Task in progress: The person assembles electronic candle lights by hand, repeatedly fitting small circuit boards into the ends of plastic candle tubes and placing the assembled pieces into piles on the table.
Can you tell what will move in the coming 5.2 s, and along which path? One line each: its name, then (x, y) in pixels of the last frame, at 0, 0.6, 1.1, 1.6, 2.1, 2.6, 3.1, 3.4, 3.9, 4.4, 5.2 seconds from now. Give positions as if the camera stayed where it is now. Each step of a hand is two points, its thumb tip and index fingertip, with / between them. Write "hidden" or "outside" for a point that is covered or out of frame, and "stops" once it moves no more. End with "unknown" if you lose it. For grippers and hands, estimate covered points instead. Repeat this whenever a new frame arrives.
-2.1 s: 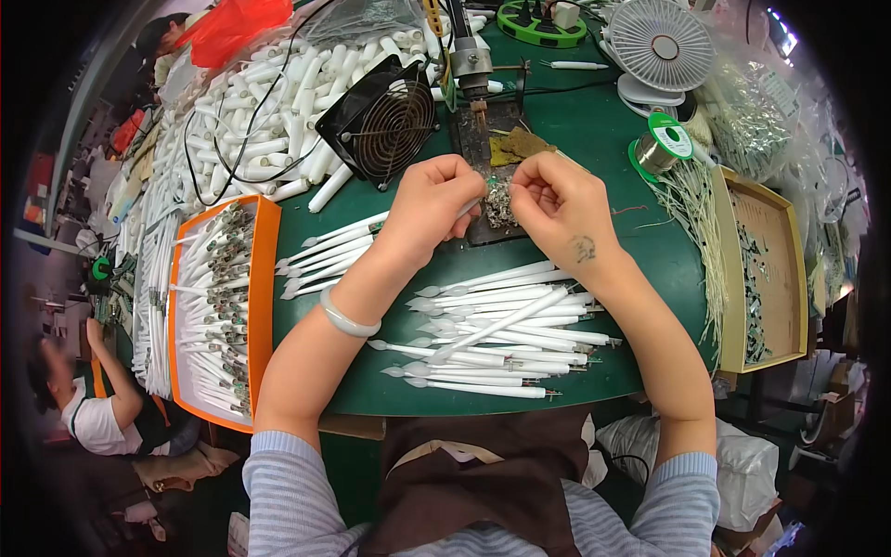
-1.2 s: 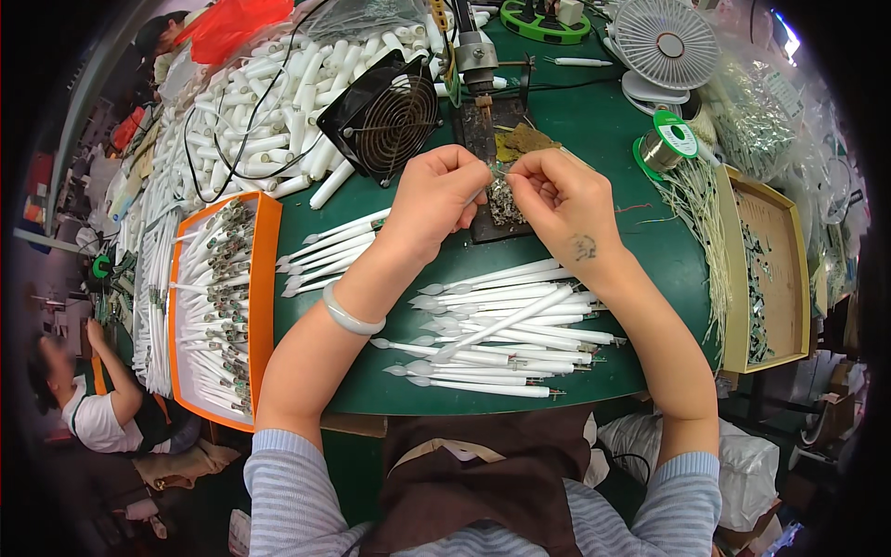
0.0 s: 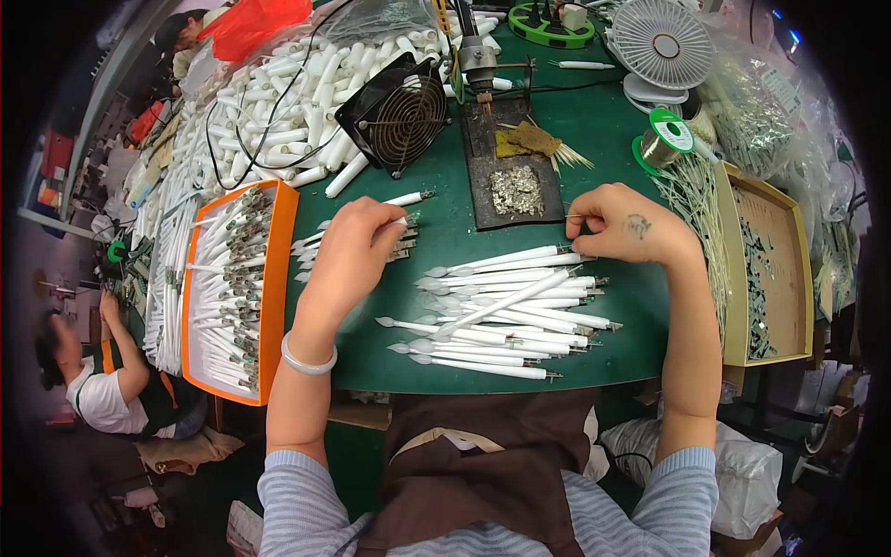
white candle tube with circuit board: (501, 259) (488, 228) (494, 220) (488, 213) (482, 191) (481, 179) (484, 186) (484, 185) (482, 180) (481, 177) (473, 179)
thin piece of solder wire: (569, 217) (537, 197) (526, 199) (523, 186) (516, 170) (512, 162) (522, 167) (522, 168) (515, 164) (510, 161) (521, 163)
left hand: (397, 229)/(398, 216) (513, 227)/(510, 226) (511, 218)/(509, 220) (501, 206)/(499, 210) (494, 178)/(493, 181) (493, 166)/(491, 169) (494, 180)/(492, 181) (496, 179)/(494, 182) (495, 172)/(489, 174) (493, 170)/(486, 171) (484, 176)/(480, 177)
right hand: (587, 244)/(586, 237) (531, 207)/(538, 220) (524, 204)/(531, 213) (518, 200)/(524, 199) (522, 178)/(525, 174) (517, 169)/(517, 164) (511, 172)/(518, 175) (509, 173)/(516, 178) (516, 169)/(522, 168) (513, 166)/(521, 166) (523, 166)/(529, 165)

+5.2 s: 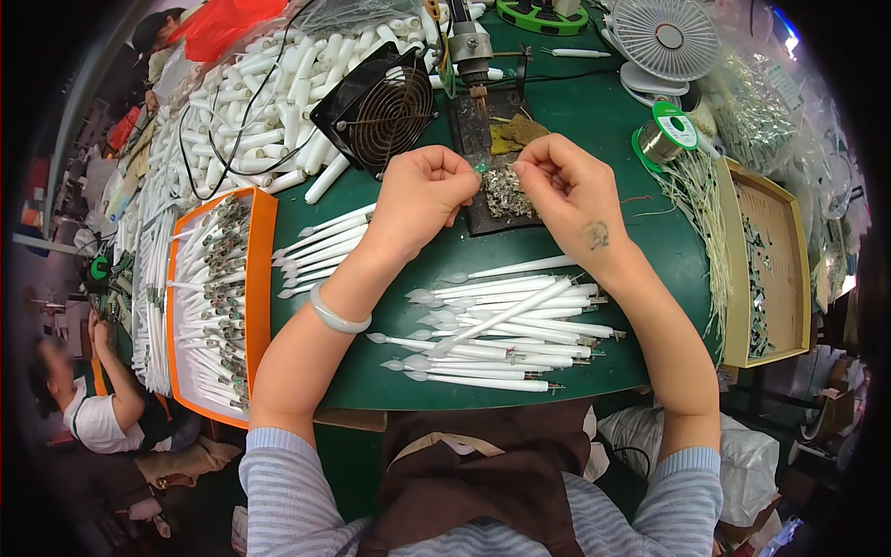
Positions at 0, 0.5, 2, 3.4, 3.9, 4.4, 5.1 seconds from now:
white candle tube with circuit board: (465, 182) (445, 222) hidden hidden hidden hidden hidden
white candle tube with circuit board: (515, 267) (515, 267) (479, 219) (480, 234) (481, 220) (467, 205) (469, 192)
thin piece of solder wire: (518, 163) (563, 187) (549, 189) (524, 223) (524, 198) (512, 175) (507, 162)
left hand: (477, 177)/(472, 179) (470, 217)/(460, 217) (512, 216)/(511, 214) (500, 224)/(499, 229) (496, 211)/(497, 219) (482, 180)/(479, 186) (482, 164)/(480, 172)
right hand: (521, 167)/(527, 166) (571, 214)/(572, 204) (541, 198)/(543, 198) (529, 228)/(529, 216) (517, 206)/(523, 202) (514, 179)/(518, 176) (510, 170)/(517, 165)

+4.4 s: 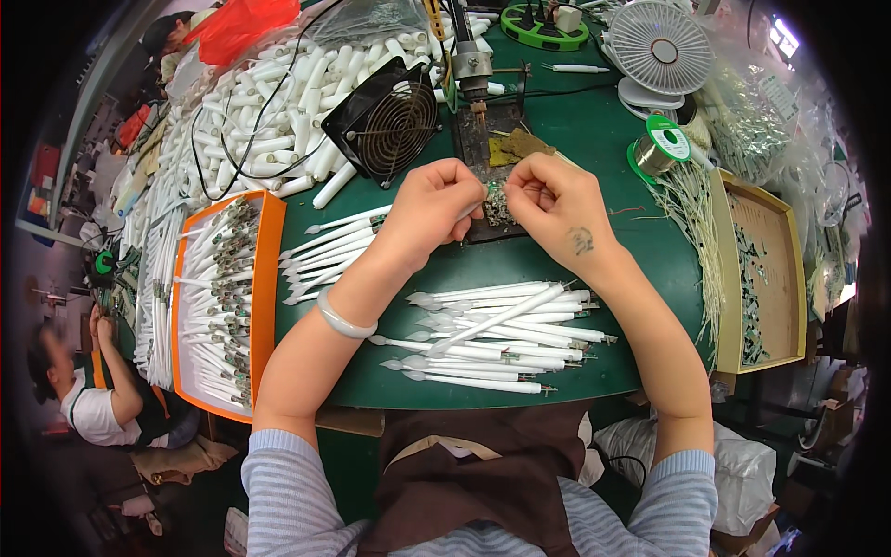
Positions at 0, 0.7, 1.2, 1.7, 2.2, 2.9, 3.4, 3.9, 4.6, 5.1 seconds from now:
white candle tube with circuit board: (466, 213) (469, 201) (470, 206) (467, 211) (471, 202) (468, 197) (461, 201) (454, 210) (376, 256) hidden
white candle tube with circuit board: (496, 319) (496, 319) (496, 319) (496, 319) (496, 319) (496, 319) (496, 319) (496, 319) (496, 319) (488, 258)
thin piece of solder wire: (510, 185) (505, 173) (510, 179) (513, 180) (508, 175) (502, 172) (506, 175) (548, 212) (577, 247) (548, 239)
left hand: (481, 190)/(478, 195) (481, 175)/(479, 181) (481, 185)/(479, 191) (485, 185)/(479, 193) (483, 184)/(480, 192) (482, 177)/(479, 183) (474, 179)/(471, 184) (464, 194)/(461, 202) (393, 255)/(392, 242) (506, 254)/(508, 253)
right hand: (511, 189)/(515, 186) (508, 180)/(514, 176) (506, 189)/(510, 179) (503, 188)/(508, 185) (505, 184)/(509, 182) (506, 177)/(512, 176) (511, 179)/(515, 178) (545, 217)/(553, 218) (596, 285)/(586, 267) (546, 256)/(541, 241)

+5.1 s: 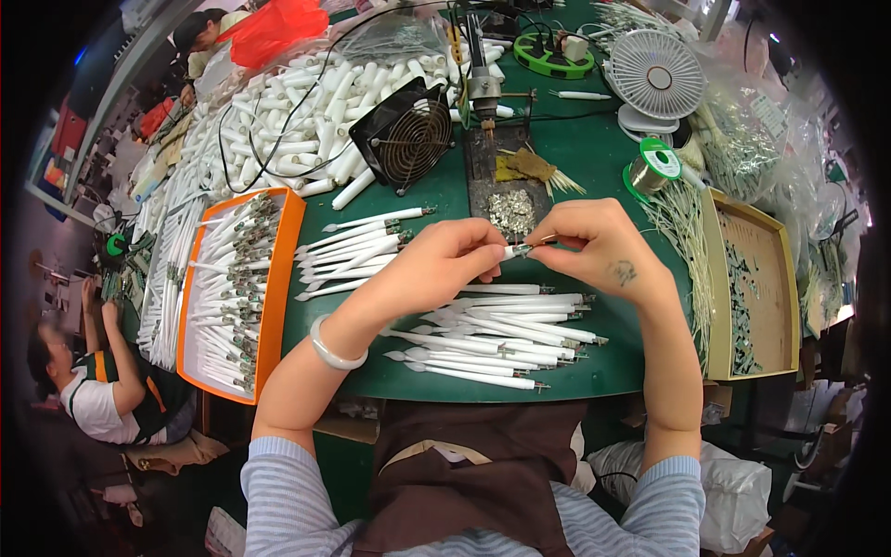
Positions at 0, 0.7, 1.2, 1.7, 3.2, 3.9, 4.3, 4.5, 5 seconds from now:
white candle tube with circuit board: (487, 256) (486, 239) (480, 238) (480, 235) (483, 236) (470, 227) (467, 214) stops
thin piece of solder wire: (542, 241) (529, 233) (520, 237) (517, 230) (518, 223) (516, 193) (508, 187) (507, 184) (516, 190)
left hand: (503, 254)/(506, 255) (504, 242)/(504, 238) (498, 239)/(495, 232) (499, 229)/(496, 229) (500, 235)/(496, 237) (489, 208)/(483, 209) (486, 193)/(480, 196) (485, 189)/(480, 191) (486, 196)/(480, 201)
right hand: (539, 256)/(535, 243) (530, 233)/(526, 221) (522, 238)/(521, 225) (520, 237)/(517, 228) (512, 228)/(517, 225) (515, 197)/(522, 200) (509, 194)/(516, 193) (508, 191)/(515, 190) (510, 200)/(515, 187)

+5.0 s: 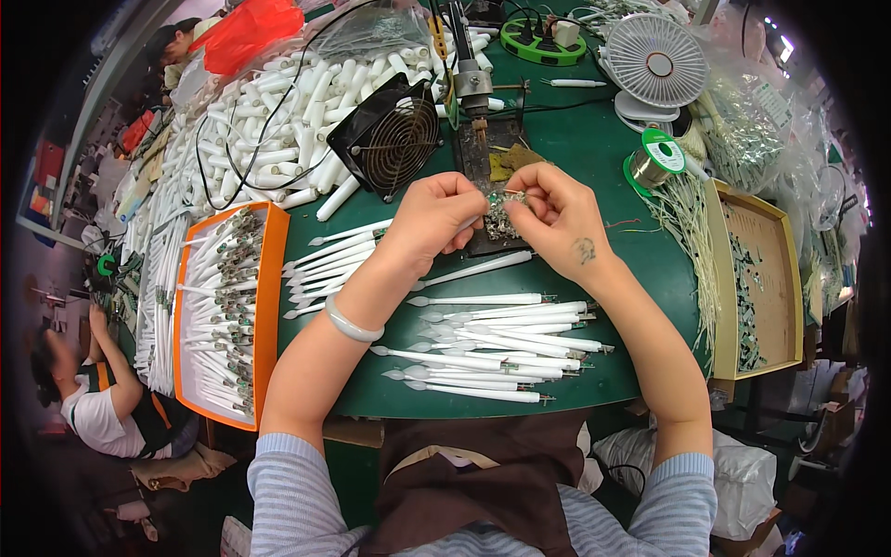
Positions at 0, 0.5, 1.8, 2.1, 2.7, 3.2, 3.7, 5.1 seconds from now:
white candle tube with circuit board: (466, 223) (462, 233) (466, 213) (457, 213) (444, 236) (382, 265) hidden hidden
thin piece of solder wire: (515, 195) (515, 198) (503, 188) (506, 189) (535, 187) (540, 234) (540, 234) (520, 250)
left hand: (482, 202)/(476, 208) (488, 204)/(482, 211) (482, 196)/(477, 199) (474, 193)/(469, 196) (460, 223)/(454, 224) (404, 262)/(405, 251) (430, 255)/(432, 232) (507, 263)/(506, 261)
right hand: (509, 206)/(514, 192) (506, 205)/(509, 196) (504, 197)/(509, 193) (509, 195)/(513, 194) (534, 193)/(539, 193) (553, 252)/(551, 244) (540, 249)/(550, 249) (527, 261)/(524, 244)

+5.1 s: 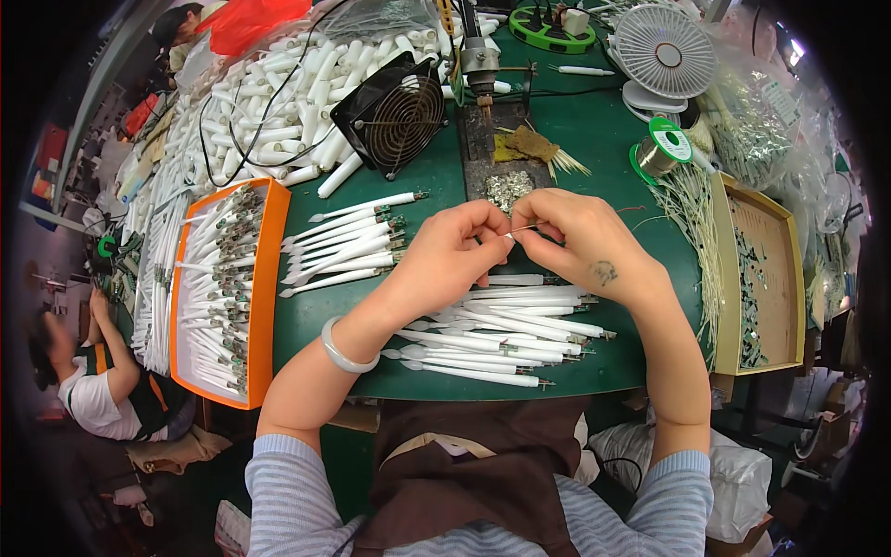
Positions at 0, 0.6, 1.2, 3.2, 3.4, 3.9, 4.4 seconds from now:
white candle tube with circuit board: (484, 245) (474, 257) (480, 240) (465, 202) stops
thin piece of solder wire: (523, 228) (527, 218) (523, 221) (518, 168) (518, 175) (515, 172) (507, 168)
left hand: (509, 242)/(508, 241) (500, 228)/(504, 231) (506, 227)/(502, 230) (489, 177)/(481, 181) (490, 183)/(480, 185) (491, 180)/(487, 186) unknown
right hand: (530, 240)/(527, 222) (532, 231)/(526, 215) (526, 231)/(523, 216) (515, 174)/(522, 172) (509, 183)/(511, 176) stops

